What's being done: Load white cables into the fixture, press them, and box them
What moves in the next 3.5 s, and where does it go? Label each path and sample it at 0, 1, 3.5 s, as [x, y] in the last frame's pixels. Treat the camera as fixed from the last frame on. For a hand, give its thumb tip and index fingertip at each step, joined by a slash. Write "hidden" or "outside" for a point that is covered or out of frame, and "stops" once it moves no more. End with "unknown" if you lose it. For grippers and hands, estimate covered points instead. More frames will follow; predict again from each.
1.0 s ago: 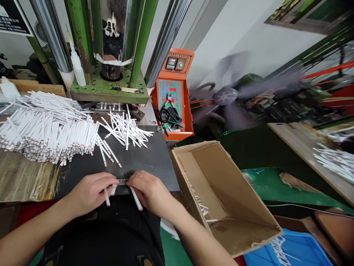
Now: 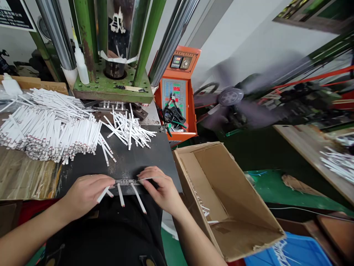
short white cable: [145, 180] [148, 196] [148, 196]
left hand: [107, 187]/[116, 185] [100, 157]/[100, 143] [124, 150]/[126, 147]
right hand: [144, 179]/[141, 182] [148, 179]/[138, 176] [128, 132]/[135, 124]

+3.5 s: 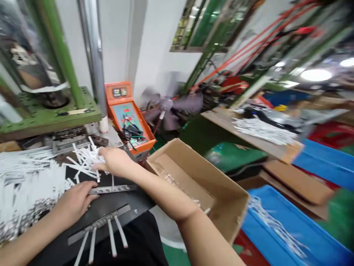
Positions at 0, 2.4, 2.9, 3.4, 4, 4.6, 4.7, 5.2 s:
slotted metal fixture bar: [110, 190] [120, 184] [120, 184] [120, 184] [125, 205] [89, 234] [88, 235] [86, 236]
right hand: [90, 173]/[96, 162] [137, 221]/[134, 222] [138, 215]/[135, 204] [136, 212]/[131, 208] [141, 206]/[136, 201] [89, 206]/[88, 200] [98, 203]/[95, 202] [83, 212]/[84, 214]

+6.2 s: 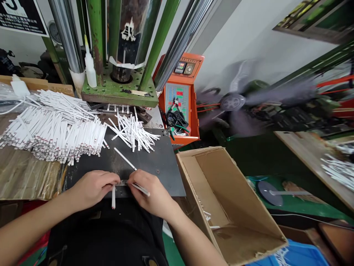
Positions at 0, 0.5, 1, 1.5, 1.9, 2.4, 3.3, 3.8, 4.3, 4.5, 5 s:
slotted metal fixture bar: hidden hidden hidden hidden hidden hidden [118, 98] [121, 103] [144, 163] [140, 161] [150, 168]
slotted metal fixture bar: [123, 183] [115, 183] [120, 182] [117, 182] [117, 187] [112, 185] stops
short white cable: [126, 104] [126, 104] [126, 104] [126, 104] [126, 104] [126, 104] [125, 103] [132, 110] hidden hidden hidden
short white cable: [125, 159] [116, 156] [106, 153] [89, 193] [97, 204] [93, 201] stops
short white cable: [141, 189] [125, 197] stops
short white cable: hidden [155, 184] [146, 208] [142, 200] [133, 202] [135, 197] stops
left hand: [111, 184]/[117, 185] [135, 170]/[135, 168] [108, 173]/[110, 172] [103, 184]/[105, 189] [98, 190]/[104, 192] [98, 161]/[104, 156] [101, 116]/[108, 108] unknown
right hand: [132, 185]/[127, 189] [140, 181]/[138, 184] [137, 189]/[131, 192] [130, 185]/[125, 182] [131, 186]/[126, 184] [109, 170]/[101, 159] [135, 96]/[130, 92] [138, 105]/[136, 102] [176, 117]/[167, 125] [135, 141]/[139, 135] [174, 190]/[170, 189]

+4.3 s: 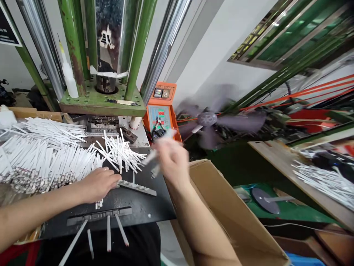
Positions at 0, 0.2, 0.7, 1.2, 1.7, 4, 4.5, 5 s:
slotted metal fixture bar: [134, 187] [130, 185] [140, 192] stops
slotted metal fixture bar: [100, 216] [100, 216] [100, 216] [106, 219] [98, 221] [105, 120] hidden hidden
short white cable: [74, 242] [74, 242] [74, 242] [91, 231] [89, 238] [95, 130] stops
short white cable: [91, 243] [91, 243] [91, 243] outside [101, 216] [100, 128] stops
short white cable: [109, 233] [109, 233] [109, 233] [109, 233] [109, 233] [108, 127] stops
short white cable: [122, 231] [122, 231] [122, 231] [122, 231] [122, 231] [112, 127] stops
left hand: [115, 183]/[119, 183] [116, 183]/[118, 180] [79, 198]/[81, 202] [88, 222]/[92, 224] [86, 225]/[91, 217] [94, 135]/[103, 119] unknown
right hand: [155, 145]/[149, 151] [122, 166]/[126, 159] [163, 217]/[160, 216] outside [98, 215]/[97, 218] [122, 131]/[109, 121] [146, 215]/[144, 211] [145, 217]/[143, 214]

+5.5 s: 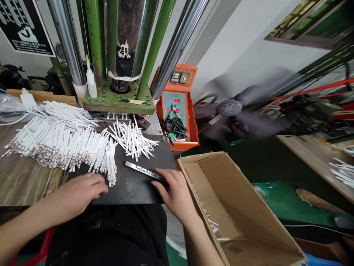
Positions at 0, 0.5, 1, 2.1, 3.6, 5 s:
slotted metal fixture bar: [146, 172] [125, 192] [122, 192] [131, 191] [120, 194] [121, 194]
short white cable: hidden hidden hidden [129, 205] [117, 213] [117, 213]
short white cable: hidden hidden [115, 166] [154, 202] [131, 214] [131, 214]
left hand: [95, 194]/[105, 199] [111, 166]/[121, 172] [85, 177]/[87, 172] [122, 193]/[128, 196] [95, 190]/[109, 190] [112, 170]/[110, 172]
right hand: [156, 183]/[153, 178] [137, 192]/[133, 187] [129, 174]/[123, 160] [145, 194]/[141, 200] [131, 182]/[128, 170] [128, 170]/[115, 162]

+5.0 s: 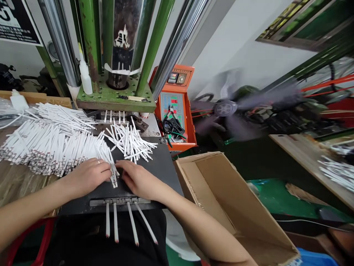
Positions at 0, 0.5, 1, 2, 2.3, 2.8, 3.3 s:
slotted metal fixture bar: hidden hidden [121, 119] [149, 177] [150, 172] stops
short white cable: [108, 220] [108, 220] [108, 220] [108, 220] [108, 220] [90, 210] [102, 222]

